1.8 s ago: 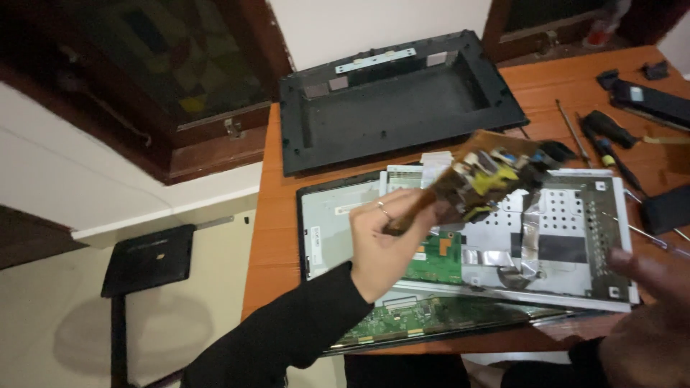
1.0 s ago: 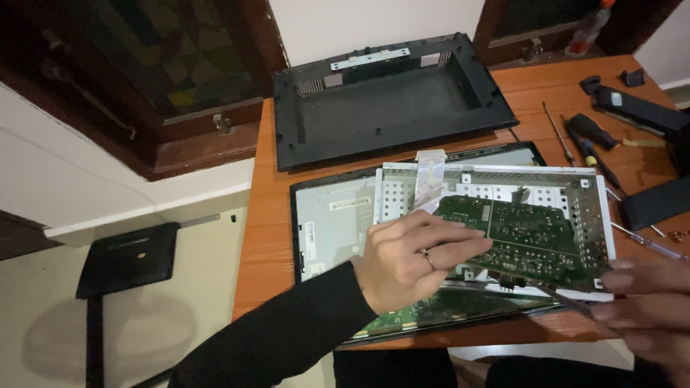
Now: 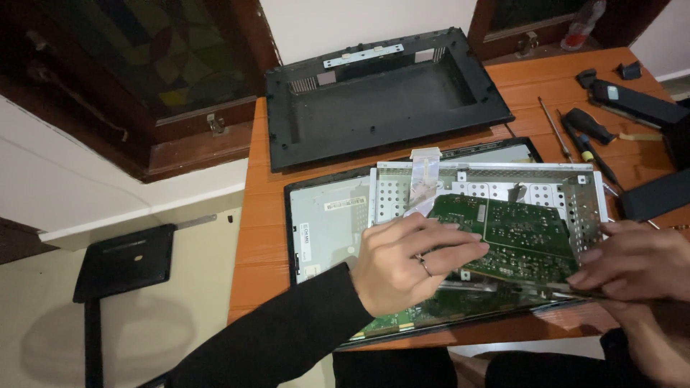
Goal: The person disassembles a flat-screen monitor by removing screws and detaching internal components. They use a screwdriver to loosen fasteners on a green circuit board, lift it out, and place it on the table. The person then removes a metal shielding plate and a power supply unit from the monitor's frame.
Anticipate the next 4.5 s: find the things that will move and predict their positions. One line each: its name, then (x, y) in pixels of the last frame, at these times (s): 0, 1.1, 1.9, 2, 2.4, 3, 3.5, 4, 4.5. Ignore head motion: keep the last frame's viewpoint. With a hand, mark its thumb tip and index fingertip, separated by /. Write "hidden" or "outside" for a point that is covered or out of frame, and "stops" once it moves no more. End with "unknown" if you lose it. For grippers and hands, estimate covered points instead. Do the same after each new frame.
metal tweezers: (571, 294) (585, 287) (611, 276) (612, 275) (615, 278) (621, 287) (620, 277) (619, 284) (622, 288)
left hand: (445, 241)/(483, 245) (456, 248)/(486, 254) (464, 257)/(488, 261) (469, 258)/(489, 263) (472, 260)/(489, 264) (469, 261)/(489, 261) (474, 264)/(490, 261) (478, 264)/(493, 260) (481, 266)/(494, 260)
right hand: (609, 304)/(599, 290) (626, 276)/(590, 277) (599, 273)/(601, 269) (596, 273)/(602, 268) (606, 270)/(607, 280) (604, 286)/(607, 284) (611, 274)/(617, 273) (599, 283)/(603, 279) (627, 284)/(635, 280)

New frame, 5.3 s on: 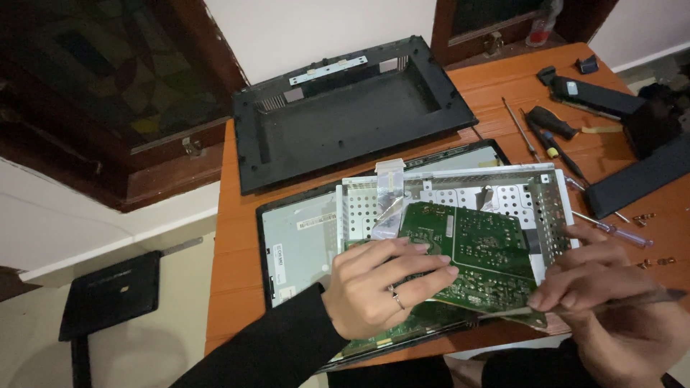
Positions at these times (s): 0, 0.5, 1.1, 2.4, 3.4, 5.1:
brown and green power supply board: (461, 261) (459, 258) (491, 258) (348, 87) (268, 114) (268, 114)
metal tweezers: (582, 306) (671, 267) outside (645, 268) (643, 270) hidden
left hand: (443, 275)/(455, 269) (445, 279)/(451, 267) (476, 298)/(480, 283) (320, 83)/(317, 89) (378, 136)/(375, 119) (130, 278)/(142, 269)
right hand: (564, 302)/(564, 296) outside outside (672, 267)/(674, 259) (667, 269)/(671, 260) (571, 230)/(558, 217)

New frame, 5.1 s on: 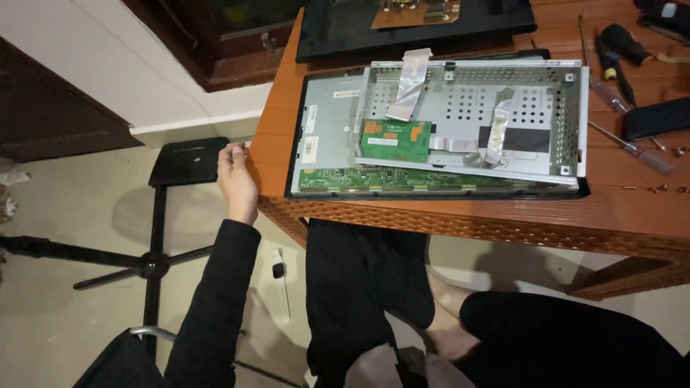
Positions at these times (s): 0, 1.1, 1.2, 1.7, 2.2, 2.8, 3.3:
perforated metal shielding plate: (472, 120) (472, 120) (472, 120) (472, 120) (472, 120) (472, 120) (513, 233)
left hand: (234, 151)/(243, 148) (226, 133)/(245, 155) (221, 134)/(239, 153) (234, 106)/(236, 106) outside (368, 92)/(391, 64) (344, 283)/(371, 193)
right hand: outside/(678, 210) (372, 217)/(375, 228) (356, 216)/(340, 240) (340, 287)/(343, 295) (386, 306)/(373, 317) (326, 324)/(327, 317) (490, 261)/(497, 250)

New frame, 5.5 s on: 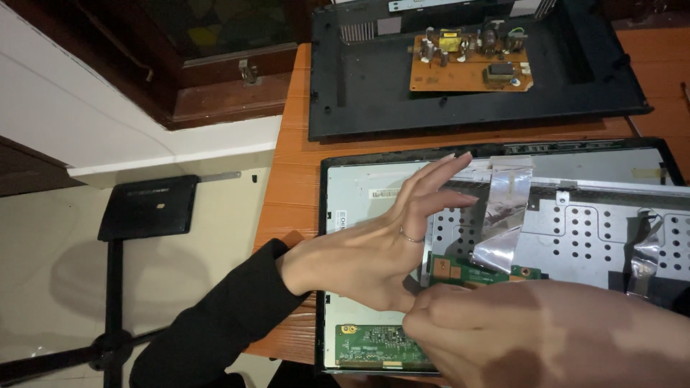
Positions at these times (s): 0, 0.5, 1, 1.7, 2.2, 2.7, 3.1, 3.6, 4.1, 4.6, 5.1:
perforated metal shielding plate: (571, 269) (579, 259) (588, 261) (554, 257) (554, 255) (557, 253) (518, 276) (469, 297) (459, 288) (430, 281) (444, 267)
left hand: (441, 272)/(428, 193) (431, 344)/(460, 183) (437, 337)/(478, 193) (433, 336)/(458, 181) (437, 331)/(420, 188) (436, 323)/(424, 195) (418, 335)/(415, 198) (412, 347)/(453, 204) (420, 350)/(459, 195) (432, 334)/(421, 168) (439, 299)/(429, 167)
right hand: (506, 261)/(434, 305) (482, 347)/(454, 318) (495, 357)/(458, 324) (475, 354)/(456, 319) (471, 345)/(472, 313) (458, 341)/(461, 313) (506, 361)/(457, 329) (528, 312)/(474, 315) (533, 306)/(474, 318) (585, 304)/(481, 307) (579, 291)/(491, 312)

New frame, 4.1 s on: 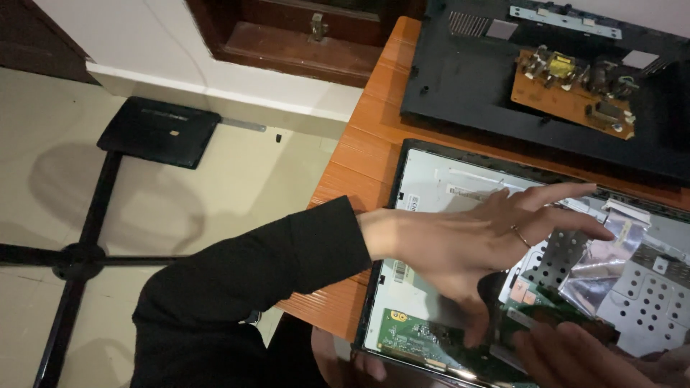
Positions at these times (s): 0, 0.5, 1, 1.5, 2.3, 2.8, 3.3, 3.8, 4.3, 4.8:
perforated metal shielding plate: (636, 318) (633, 314) (638, 312) (636, 312) (639, 301) (636, 293) (632, 293) (618, 297) (620, 292) (625, 291)
left hand: (484, 362)/(597, 223) (507, 350)/(565, 184) (504, 316)/(567, 186) (502, 304)/(550, 205) (501, 344)/(569, 183) (513, 289)/(584, 183) (513, 318)/(577, 184) (492, 324)/(569, 178) (488, 330)/(573, 173) (505, 319)/(574, 181)
right hand: (571, 348)/(518, 344) (629, 362)/(521, 335) (613, 348)/(524, 342) (607, 348)/(563, 345) (560, 321)/(501, 329) (570, 301)/(501, 309) (542, 333)/(509, 323) (538, 303)/(501, 304) (542, 314)/(494, 334) (532, 325)/(507, 325)

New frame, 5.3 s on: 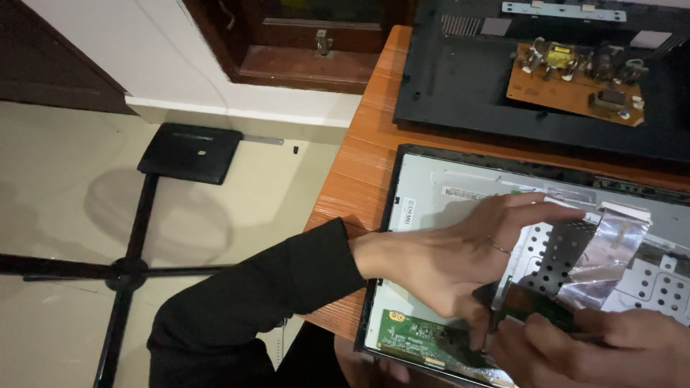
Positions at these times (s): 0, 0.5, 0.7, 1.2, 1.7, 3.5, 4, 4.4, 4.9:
perforated metal shielding plate: (636, 302) (647, 303) (651, 304) (637, 293) (642, 334) stops
left hand: (481, 350)/(552, 218) (503, 328)/(571, 204) (494, 303)/(578, 204) (493, 313)/(561, 200) (469, 241)/(573, 189) (592, 257)/(599, 211) (600, 263)/(611, 216) (592, 256)/(609, 214) (593, 248)/(612, 208)
right hand: (539, 342)/(493, 337) (528, 335)/(494, 326) (519, 343)/(496, 328) (510, 378)/(483, 332) outside outside unknown

